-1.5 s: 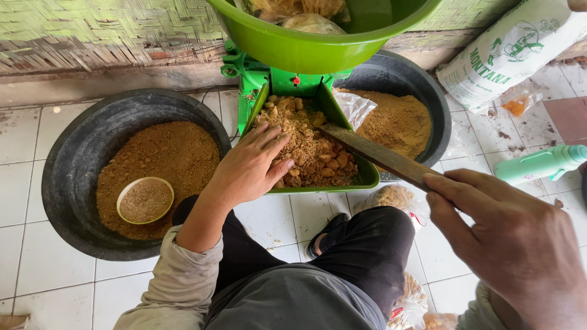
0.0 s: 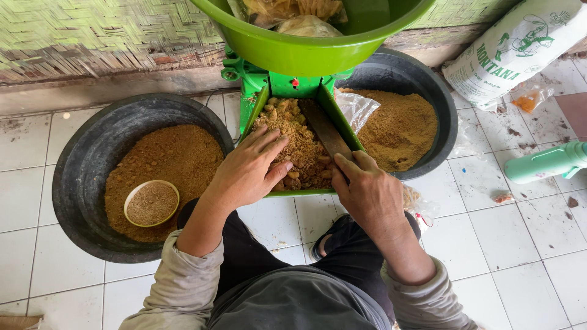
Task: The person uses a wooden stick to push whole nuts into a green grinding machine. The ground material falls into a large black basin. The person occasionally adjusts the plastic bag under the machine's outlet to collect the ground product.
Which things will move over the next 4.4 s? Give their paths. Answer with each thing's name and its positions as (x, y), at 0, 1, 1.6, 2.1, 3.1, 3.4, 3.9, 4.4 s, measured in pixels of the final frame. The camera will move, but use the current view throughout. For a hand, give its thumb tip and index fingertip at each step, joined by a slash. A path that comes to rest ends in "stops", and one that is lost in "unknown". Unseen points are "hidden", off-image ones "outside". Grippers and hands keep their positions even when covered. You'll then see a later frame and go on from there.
flat wooden stick: (327, 134) (352, 142) (359, 144) (435, 138) (391, 164) stops
left hand: (289, 166)/(283, 137) (289, 165)/(282, 136) (286, 165)/(282, 137) (287, 165)/(282, 137) (300, 162)/(288, 133) (301, 164)/(287, 136) (300, 163)/(288, 139) (318, 183)/(310, 144)
right hand: (334, 170)/(339, 156) (393, 186)/(395, 173) (421, 190)/(425, 178) (508, 205)/(492, 201) (398, 181)/(394, 181) (400, 179)/(393, 178) (405, 180)/(398, 179) (418, 182)/(412, 186)

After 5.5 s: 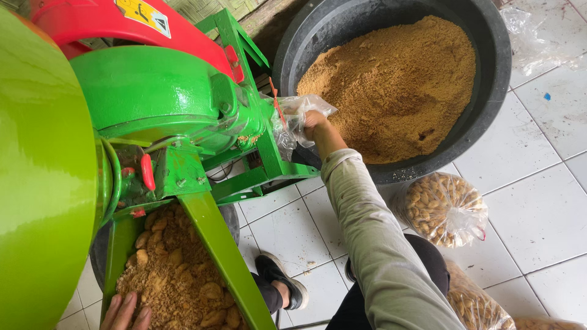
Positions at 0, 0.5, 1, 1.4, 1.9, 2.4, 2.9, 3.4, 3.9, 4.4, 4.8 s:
flat wooden stick: (292, 117) (361, 110) (304, 115) (334, 108) (415, 106) (394, 140) (379, 149) outside (159, 329) (150, 320) (136, 325)
left hand: (151, 322)/(147, 303) outside/(146, 303) (145, 328)/(136, 302) outside/(139, 303) outside/(137, 290) (159, 328)/(130, 282) (157, 325)/(131, 274) outside/(138, 276) outside/(140, 278) stops
right hand: (284, 112)/(279, 107) (411, 96)/(410, 103) (324, 106)/(323, 113) (367, 99)/(369, 108) (444, 118)/(447, 120) (394, 168)/(400, 162) (450, 214)/(451, 199) outside outside outside outside

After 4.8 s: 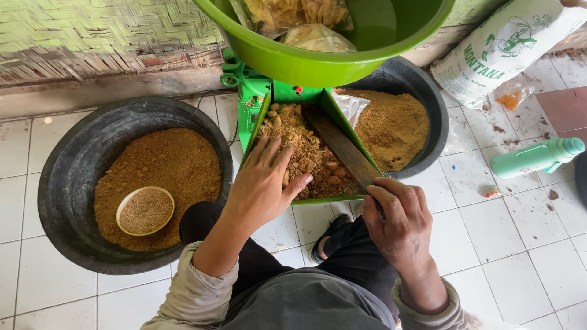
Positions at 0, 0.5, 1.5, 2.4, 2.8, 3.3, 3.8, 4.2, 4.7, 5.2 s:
flat wooden stick: (344, 148) (351, 160) (343, 152) (354, 153) (343, 146) (337, 139) (338, 138) (338, 138) (337, 139) (331, 140)
right hand: (368, 197)/(376, 190) (373, 202)/(382, 199) (361, 202)/(366, 192) (376, 201)/(384, 194) (361, 195)/(367, 184) (350, 188)/(354, 174) (350, 185)/(354, 171) stops

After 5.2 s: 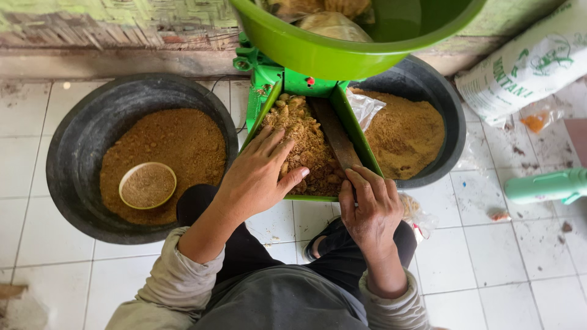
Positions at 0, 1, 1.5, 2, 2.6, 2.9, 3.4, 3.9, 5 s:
flat wooden stick: (336, 135) (330, 136) (330, 137) (328, 133) (335, 138) (347, 153) (336, 138) (331, 131) (358, 153)
right hand: (347, 180)/(351, 171) (343, 182)/(346, 173) (342, 182)/(345, 172) (336, 176)/(340, 160) (353, 188)/(355, 176) (383, 206)/(386, 196) (352, 184)/(356, 172) (340, 173)/(342, 159) (396, 204)/(399, 196)

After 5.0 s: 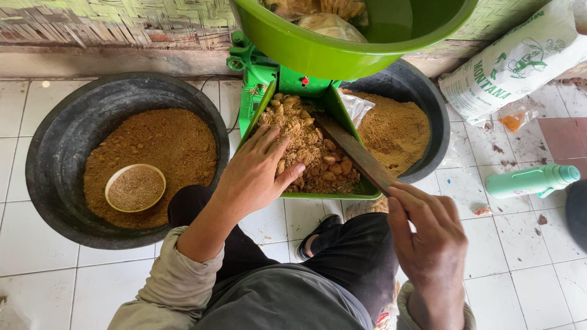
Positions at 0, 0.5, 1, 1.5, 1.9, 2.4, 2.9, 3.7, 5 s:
flat wooden stick: (355, 151) (384, 168) (389, 180) (386, 183) (378, 174) (368, 156) (357, 143) (343, 143) (329, 128)
left hand: (301, 168)/(284, 135) (302, 167)/(285, 134) (305, 129)/(300, 109) (314, 118)/(291, 127) (298, 129)/(278, 137) (297, 129)/(290, 115) (295, 159)/(288, 129) (297, 164)/(285, 131) (297, 167)/(287, 132)
right hand: (392, 200)/(395, 192) (434, 213)/(442, 211) (443, 234)/(451, 239) (434, 237)/(441, 235) (407, 219)/(415, 213) (386, 204)/(392, 195) (378, 191)/(384, 183) (370, 196)/(374, 188) (340, 175)/(345, 163)

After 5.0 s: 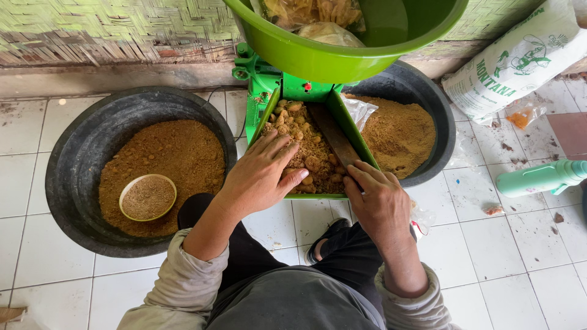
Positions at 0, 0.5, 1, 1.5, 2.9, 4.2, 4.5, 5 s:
flat wooden stick: (334, 136) (332, 134) (352, 145) (382, 156) (356, 149) (335, 133) (343, 139) (364, 156)
right hand: (346, 180)/(351, 168) (342, 178)/(346, 163) (379, 188)/(384, 183) (417, 184)/(428, 183) (381, 192)/(388, 184) (345, 178)/(346, 162) (357, 183)/(360, 170) (399, 204)/(406, 194)

